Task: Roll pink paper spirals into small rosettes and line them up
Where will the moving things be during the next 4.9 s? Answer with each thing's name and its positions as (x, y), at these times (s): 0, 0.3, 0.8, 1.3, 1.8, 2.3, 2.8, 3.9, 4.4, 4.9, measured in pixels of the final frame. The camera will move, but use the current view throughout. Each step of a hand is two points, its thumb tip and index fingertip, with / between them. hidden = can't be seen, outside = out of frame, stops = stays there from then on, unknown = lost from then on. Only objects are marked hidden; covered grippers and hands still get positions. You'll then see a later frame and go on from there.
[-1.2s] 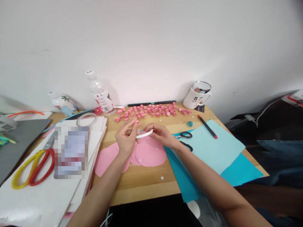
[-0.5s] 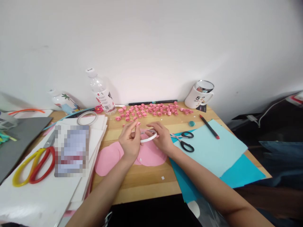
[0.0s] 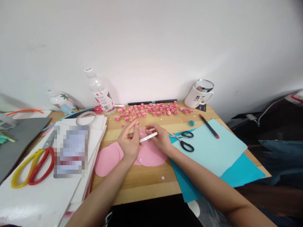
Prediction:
thin white tape roll: (148, 136) (147, 136) (150, 134) (142, 134) (139, 133) (136, 133) (135, 133) (137, 134) (143, 140) (141, 142)
black and blue scissors: (182, 139) (182, 139) (182, 139) (182, 139) (179, 139) (148, 147) (142, 156) (164, 138) (179, 147) (178, 140)
small pink paper rosette: (137, 124) (141, 124) (145, 126) (134, 122) (130, 122) (126, 120) (125, 120) (128, 122) (140, 126) (145, 128)
left hand: (138, 126)/(136, 120) (143, 125)/(142, 123) (148, 128)/(148, 127) (134, 124)/(132, 119) (131, 124)/(129, 119) (127, 124)/(125, 119) (126, 124)/(124, 118) (131, 126)/(130, 119) (142, 129)/(143, 125) (147, 128)/(147, 126)
right hand: (148, 131)/(146, 130) (150, 130)/(146, 130) (150, 129)/(145, 127) (175, 129)/(165, 123) (190, 140)/(181, 134) (153, 149)/(149, 133) (152, 157)/(146, 140) (171, 140)/(164, 130) (180, 136)/(175, 137) (170, 137)/(171, 139)

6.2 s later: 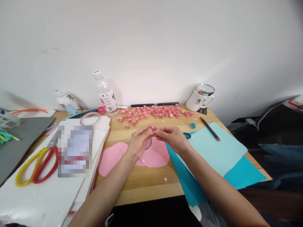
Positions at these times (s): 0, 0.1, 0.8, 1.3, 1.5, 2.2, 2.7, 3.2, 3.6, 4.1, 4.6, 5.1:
left hand: (152, 129)/(153, 127) (152, 129)/(153, 128) (149, 127)/(150, 127) (149, 128)/(149, 127) (149, 128)/(149, 127) (153, 130)/(153, 128) (153, 130)/(153, 128) (153, 132)/(153, 129) (155, 134)/(155, 131) (154, 134)/(155, 133) stops
right hand: (156, 132)/(155, 133) (156, 132)/(155, 133) (153, 131)/(153, 132) (153, 130)/(152, 132) (153, 130)/(151, 131) (153, 132)/(159, 128) (156, 130)/(157, 130) (155, 131)/(154, 132) (155, 135)/(153, 135) stops

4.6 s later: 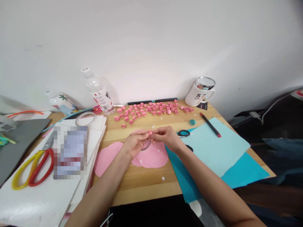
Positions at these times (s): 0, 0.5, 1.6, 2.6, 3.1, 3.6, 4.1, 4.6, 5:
small pink paper rosette: (150, 133) (150, 133) (150, 132) (146, 128) (148, 129) (148, 128) (148, 129) (149, 130) (150, 133)
left hand: (151, 135)/(151, 133) (150, 135)/(150, 133) (150, 134)/(151, 133) (145, 129)/(144, 128) (147, 130)/(147, 128) (147, 129)/(147, 127) (148, 129)/(147, 127) (149, 131)/(148, 129) (150, 135)/(150, 133)
right hand: (150, 138)/(149, 135) (151, 136)/(149, 135) (149, 136)/(150, 136) (152, 131)/(153, 131) (154, 132)/(151, 135) (154, 132)/(151, 133) (152, 132)/(151, 133) (152, 131)/(153, 133) (152, 135)/(152, 134)

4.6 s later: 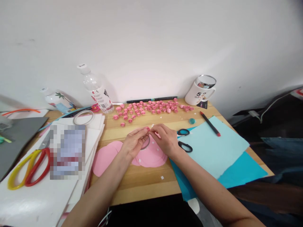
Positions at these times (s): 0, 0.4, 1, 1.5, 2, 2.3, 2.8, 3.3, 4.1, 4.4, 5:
small pink paper rosette: (148, 129) (149, 132) (147, 130) (146, 129) (146, 130) (146, 130) (146, 129) (143, 128) (152, 114) (147, 110) hidden
left hand: (148, 130)/(147, 129) (149, 135)/(149, 133) (148, 131)/(147, 129) (148, 130)/(146, 129) (149, 132)/(147, 129) (147, 133)/(146, 130) (148, 133)/(147, 129) (143, 124)/(147, 126) (136, 124)/(136, 122) (135, 124)/(133, 121) (136, 130)/(134, 121)
right hand: (151, 131)/(152, 132) (151, 134)/(151, 134) (149, 132)/(147, 130) (149, 133)/(146, 130) (148, 132)/(146, 129) (147, 133)/(147, 130) (148, 133)/(147, 130) (150, 131)/(148, 130) (155, 116)/(154, 118) (148, 112)/(149, 113) (158, 115)/(157, 116)

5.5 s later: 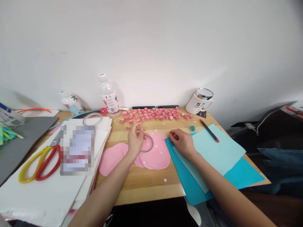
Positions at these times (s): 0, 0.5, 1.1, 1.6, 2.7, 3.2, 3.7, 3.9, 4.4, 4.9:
pink paper spiral: (156, 152) (157, 151) (163, 130) (159, 127) (153, 122) (158, 127) (159, 127) (156, 128) (159, 135) (158, 136)
left hand: (143, 130)/(142, 124) (149, 136)/(153, 132) (145, 127)/(150, 131) (147, 128)/(148, 128) (151, 128)/(147, 124) (151, 128)/(146, 122) (157, 139)/(162, 131) (149, 129)/(151, 124) (156, 133)/(154, 132) (156, 136)/(154, 134)
right hand: (171, 135)/(170, 135) (159, 150)/(159, 144) (169, 126)/(166, 128) (164, 126)/(165, 129) (169, 123)/(162, 126) (162, 132)/(159, 122) (164, 128)/(160, 130) (163, 131)/(159, 128) (159, 139)/(158, 135) (158, 139)/(157, 136)

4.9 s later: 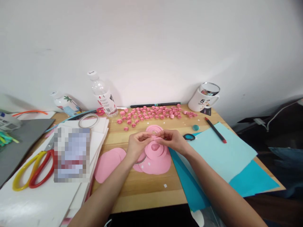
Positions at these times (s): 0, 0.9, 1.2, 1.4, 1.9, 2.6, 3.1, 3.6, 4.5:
right hand: (157, 142)/(156, 138) (159, 138)/(158, 138) (158, 143)/(157, 140) (157, 142)/(157, 139) (159, 135)/(158, 137) (160, 135)/(158, 131) (160, 134)/(160, 131) (159, 138)/(157, 132) (158, 138)/(158, 132)

